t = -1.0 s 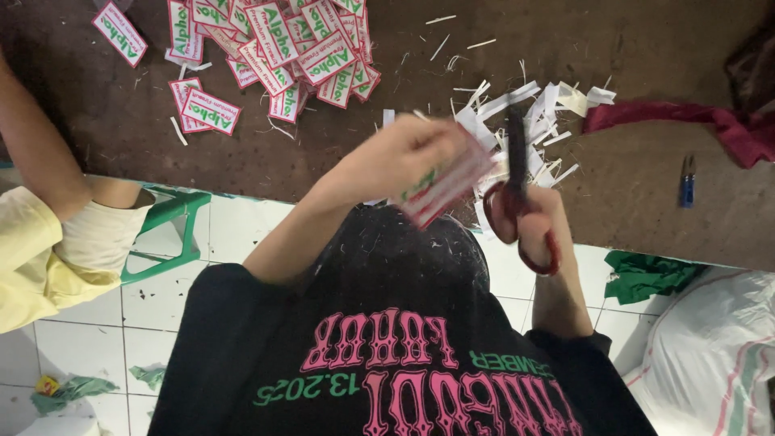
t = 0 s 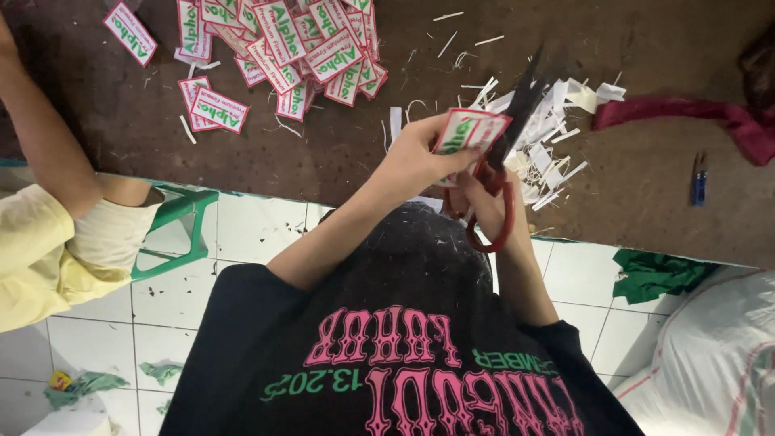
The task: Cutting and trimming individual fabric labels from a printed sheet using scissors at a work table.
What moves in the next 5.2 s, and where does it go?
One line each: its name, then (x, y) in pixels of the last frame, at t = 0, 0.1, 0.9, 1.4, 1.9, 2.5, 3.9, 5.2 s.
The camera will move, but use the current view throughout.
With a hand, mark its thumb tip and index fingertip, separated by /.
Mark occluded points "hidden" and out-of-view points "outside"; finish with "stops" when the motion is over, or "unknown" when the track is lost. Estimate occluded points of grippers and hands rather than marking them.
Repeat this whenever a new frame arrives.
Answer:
red-handled scissors: (494, 163) (485, 173) (499, 196) (488, 215) (515, 170) (607, 150) (515, 201) (506, 186)
red-bordered Alpha fabric label: (470, 136) (449, 158) (375, 46) (366, 46) stops
red-bordered Alpha fabric label: hidden hidden (436, 155) (440, 141) (489, 159) (543, 133) (445, 70) (455, 106)
left hand: (481, 161)/(478, 137) (473, 153)/(472, 129) (378, 66)/(345, 30) (442, 146)/(441, 130) (481, 169)/(483, 153) (503, 207)/(526, 161) (466, 94)/(464, 79) (504, 144)/(492, 104)
right hand: (448, 173)/(448, 187) (446, 186)/(453, 199) (479, 198)/(493, 223) (483, 222)/(487, 239) (501, 158)/(478, 168) (548, 148)/(543, 133) (536, 228)/(472, 210) (520, 219)/(469, 205)

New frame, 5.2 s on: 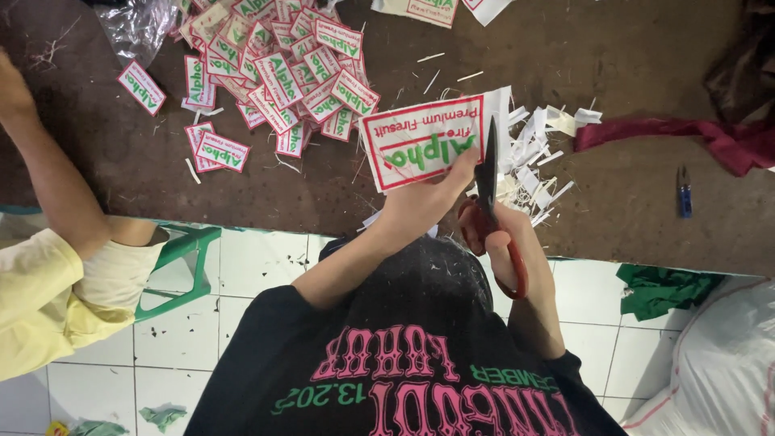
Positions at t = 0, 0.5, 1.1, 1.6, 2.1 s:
red-bordered Alpha fabric label: (430, 142) (424, 146) (430, 152) (433, 160) (439, 168)
left hand: (483, 171)/(469, 136) (478, 170)/(464, 140) (478, 161)/(466, 140) (473, 163)/(465, 150) (486, 169)/(482, 164)
right hand: (499, 238)/(456, 229) (499, 238)/(458, 235) (502, 251)/(460, 244) (500, 245)/(458, 239) (486, 213)/(467, 242)

